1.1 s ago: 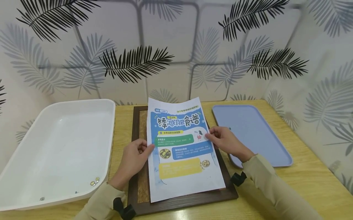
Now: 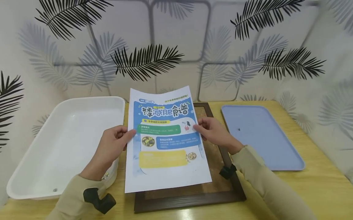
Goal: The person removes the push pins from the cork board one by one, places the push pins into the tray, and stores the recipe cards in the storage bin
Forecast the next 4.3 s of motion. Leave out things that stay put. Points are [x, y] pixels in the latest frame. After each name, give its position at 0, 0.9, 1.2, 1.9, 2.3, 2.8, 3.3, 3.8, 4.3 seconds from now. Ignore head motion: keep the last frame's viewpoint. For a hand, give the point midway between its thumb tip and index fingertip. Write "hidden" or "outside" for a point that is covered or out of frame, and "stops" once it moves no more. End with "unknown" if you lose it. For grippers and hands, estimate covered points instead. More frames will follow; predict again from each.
printed recipe card: [164, 138] [136, 137] [124, 138] [95, 139] [84, 139] [80, 140] [86, 147] [86, 147] hidden
left hand: [138, 130] [114, 128] [105, 127] [79, 128] [66, 129] [60, 130] [55, 131] [59, 133] unknown
right hand: [193, 127] [167, 126] [157, 127] [133, 126] [123, 128] [119, 129] stops

